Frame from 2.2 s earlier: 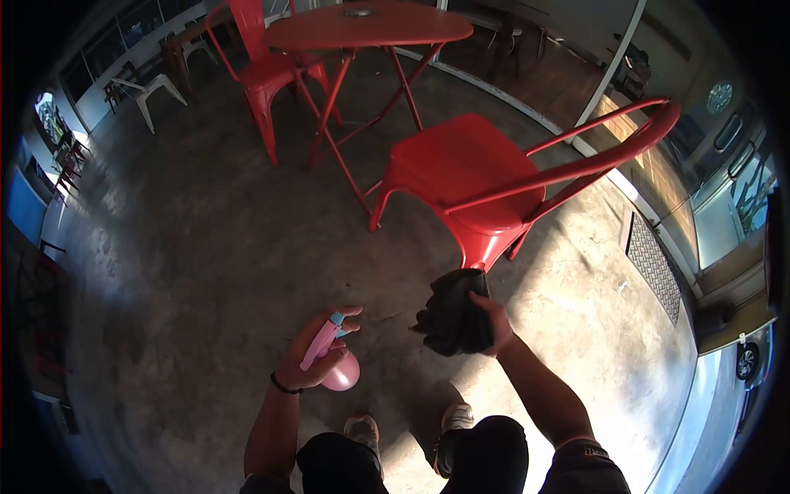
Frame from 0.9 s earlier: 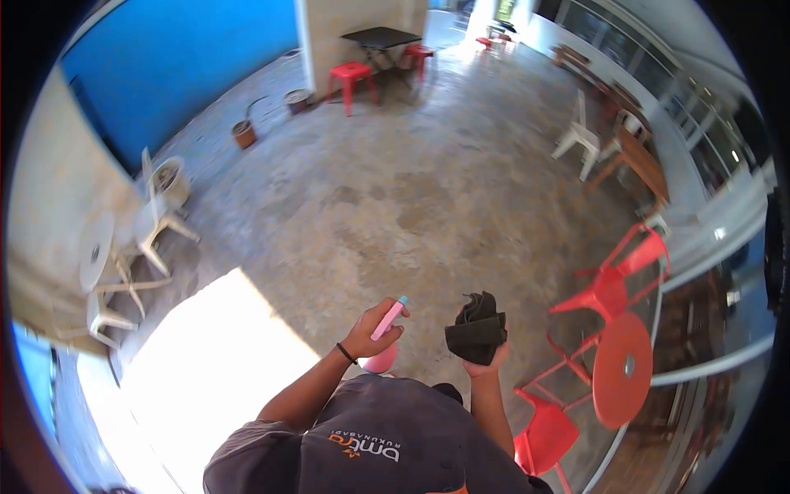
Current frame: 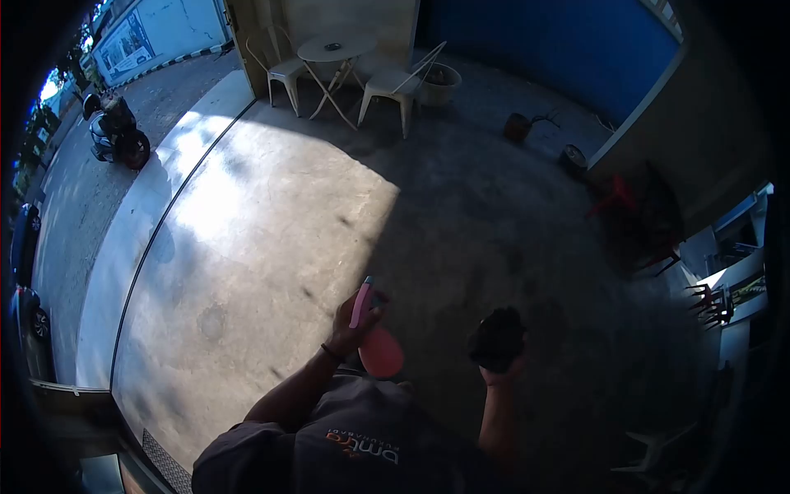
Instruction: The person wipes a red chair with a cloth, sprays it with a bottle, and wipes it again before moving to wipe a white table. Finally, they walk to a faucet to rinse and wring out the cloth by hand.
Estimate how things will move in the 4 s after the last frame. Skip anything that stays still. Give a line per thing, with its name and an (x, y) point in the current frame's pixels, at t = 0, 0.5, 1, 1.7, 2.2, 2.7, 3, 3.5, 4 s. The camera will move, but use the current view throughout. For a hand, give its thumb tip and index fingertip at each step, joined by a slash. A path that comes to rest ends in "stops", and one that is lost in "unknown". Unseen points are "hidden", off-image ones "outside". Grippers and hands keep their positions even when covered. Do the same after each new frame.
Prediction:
pink spray bottle: (375, 338) (301, 192) (290, 108) (292, 45) (291, 31) (296, 22) (300, 22) (316, 15) (305, 26)
dark gray cloth: (499, 338) (396, 199) (375, 113) (316, 45) (302, 30) (298, 22) (305, 23) (322, 15) (308, 25)
small metal ashtray: (333, 47) (333, 47) (333, 47) (333, 47) (333, 47) (332, 47) (335, 41) (379, 40) (380, 66)
left hand: (382, 314)/(380, 294) (314, 182)/(313, 168) (297, 101)/(293, 94) (300, 43)/(302, 38) (299, 28)/(299, 28) (298, 22)/(296, 23) (303, 22)/(302, 24) (317, 13)/(317, 16) (305, 17)/(303, 19)
right hand: (527, 331)/(511, 311) (420, 184)/(401, 175) (392, 103)/(374, 101) (322, 38)/(314, 44) (306, 26)/(302, 35) (337, 50)/(336, 53) (341, 44)/(341, 45) (379, 47)/(381, 46) (377, 73)/(377, 72)

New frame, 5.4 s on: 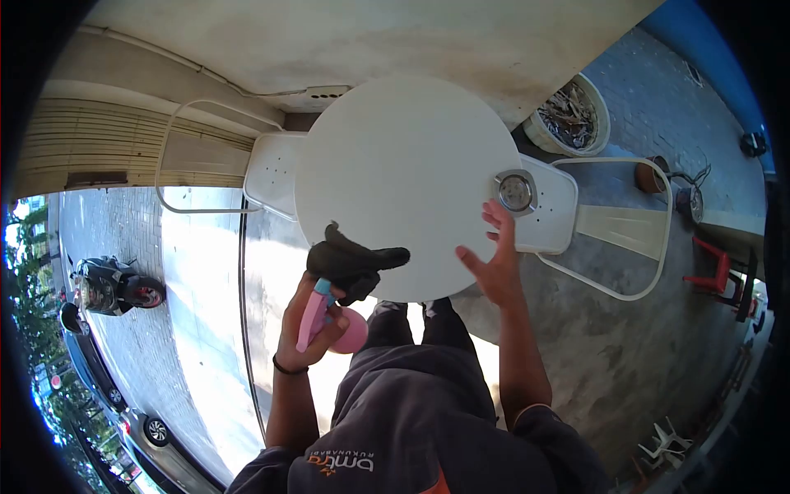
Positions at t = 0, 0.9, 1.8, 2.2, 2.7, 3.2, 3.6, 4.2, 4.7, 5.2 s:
pink spray bottle: (338, 327) (351, 291) (352, 280) (355, 326) (329, 363) (377, 404) (390, 402) (338, 377) (326, 335) (306, 343)
dark gray cloth: (348, 263) (434, 281) (391, 329) (399, 365) (422, 415) (443, 443) (449, 442) (474, 290) (455, 252) (378, 269)
left hand: (343, 321)/(338, 296) (357, 259)/(356, 249) (361, 252)/(361, 243) (370, 308)/(369, 299) (322, 347)/(317, 339) (392, 399)/(391, 391) (405, 398)/(404, 390) (344, 364)/(344, 354) (323, 321)/(322, 308) (302, 331)/(304, 316)
right hand: (455, 250)/(493, 205) (427, 293)/(433, 274) (383, 336)/(394, 320) (392, 371)/(400, 354) (415, 422)/(422, 405) (438, 449)/(442, 434) (446, 447)/(450, 433) (450, 305)/(478, 294) (438, 259)/(461, 242) (363, 277)/(381, 260)

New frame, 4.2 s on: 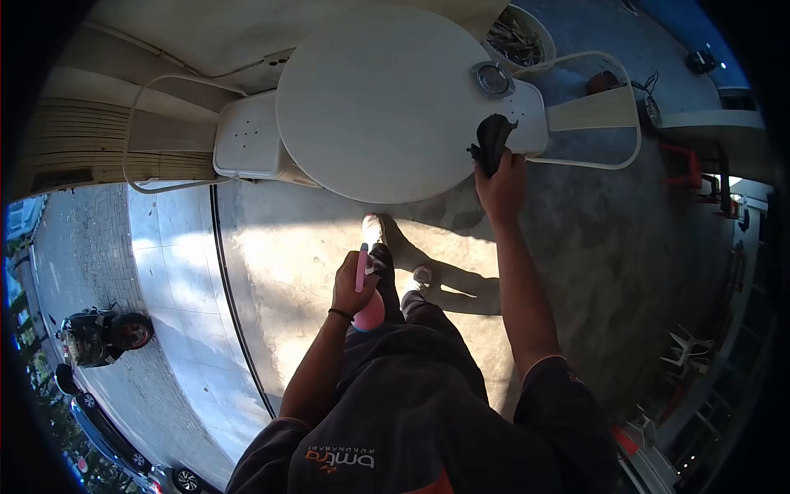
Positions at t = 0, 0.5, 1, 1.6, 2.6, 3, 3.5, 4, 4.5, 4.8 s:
pink spray bottle: (367, 299) (340, 257) (319, 278) (251, 250) (278, 237) (267, 234) (292, 164) (379, 109) stops
dark gray cloth: (491, 142) (455, 132) (383, 165) (297, 96) (336, 103) (390, 144) (449, 225) (510, 252) (578, 244) (620, 248)
left hand: (372, 275)/(369, 262) (334, 236)/(330, 222) (310, 261)/(309, 243) (244, 232)/(246, 217) (269, 217)/(269, 202) (259, 215)/(260, 199) (288, 141)/(285, 126) (394, 91)/(374, 71) (386, 117)/(349, 97) (444, 173)/(442, 158)
right hand: (472, 164)/(495, 147) (440, 144)/(458, 121) (368, 179)/(385, 154) (285, 109)/(292, 86) (325, 119)/(331, 94) (381, 160)/(392, 135) (456, 214)/(455, 219) (523, 245)/(517, 243) (598, 255)/(589, 232) (636, 266)/(631, 240)

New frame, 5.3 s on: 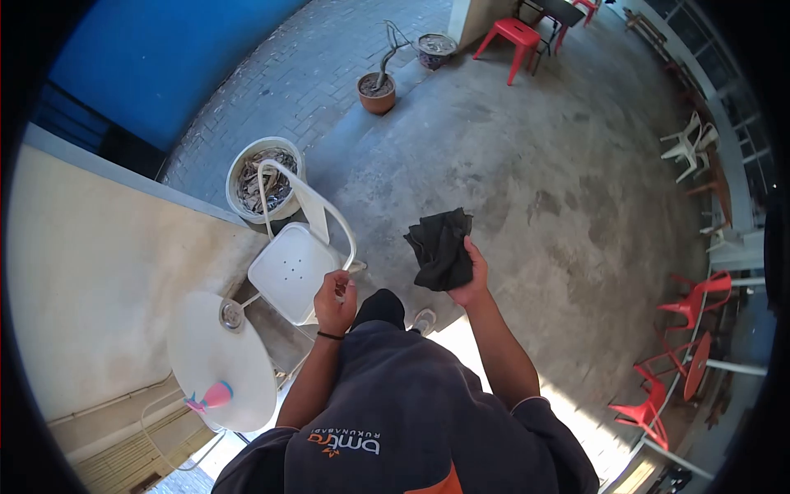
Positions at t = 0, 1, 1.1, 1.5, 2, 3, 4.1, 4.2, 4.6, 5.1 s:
dark gray cloth: (441, 249) (360, 12) (343, 3) outside outside outside outside outside outside outside
left hand: (349, 282)/(344, 274) (354, 14)/(347, 22) (342, 4)/(340, 12) (302, 1)/(306, 2) outside outside outside outside outside outside
right hand: (469, 237)/(443, 230) (368, 6)/(356, 11) outside/(338, 3) outside outside outside outside outside outside outside

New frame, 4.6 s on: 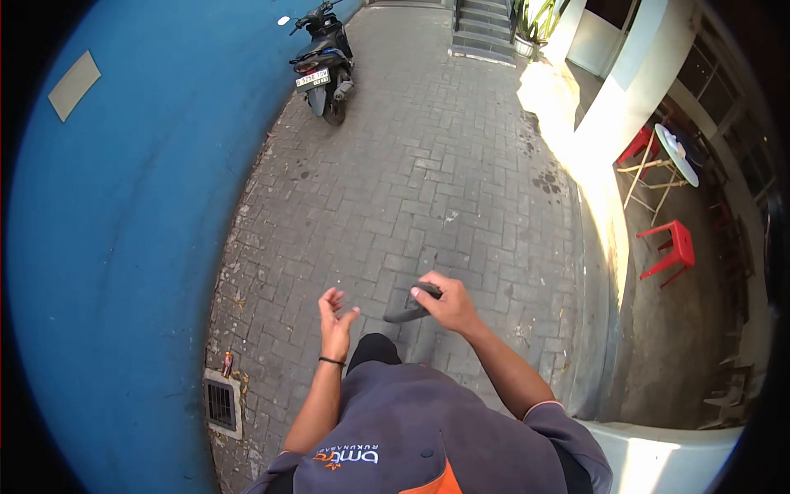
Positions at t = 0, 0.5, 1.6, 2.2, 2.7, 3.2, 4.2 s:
dark gray cloth: (413, 305) (409, 112) (395, 9) outside stops
left hand: (355, 309)/(335, 290) (410, 116)/(412, 117) (380, 13)/(379, 14) outside stops
right hand: (417, 292)/(421, 290) (411, 96)/(410, 95) (406, 3)/(406, 4) outside outside outside outside

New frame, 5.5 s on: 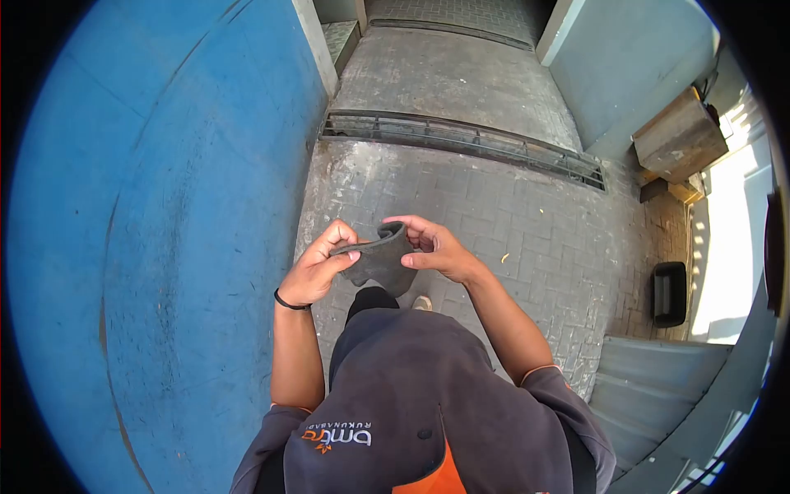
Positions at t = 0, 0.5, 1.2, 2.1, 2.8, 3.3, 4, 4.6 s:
dark gray cloth: (383, 259) (375, 34) outside outside outside outside (182, 12) (155, 50)
left hand: (354, 253)/(351, 249) (364, 30)/(362, 29) outside outside outside outside (179, 12)/(180, 14) (151, 50)/(154, 53)
right hand: (400, 266)/(386, 223) (392, 38)/(398, 36) outside outside outside outside (180, 13)/(178, 15) (146, 48)/(145, 49)

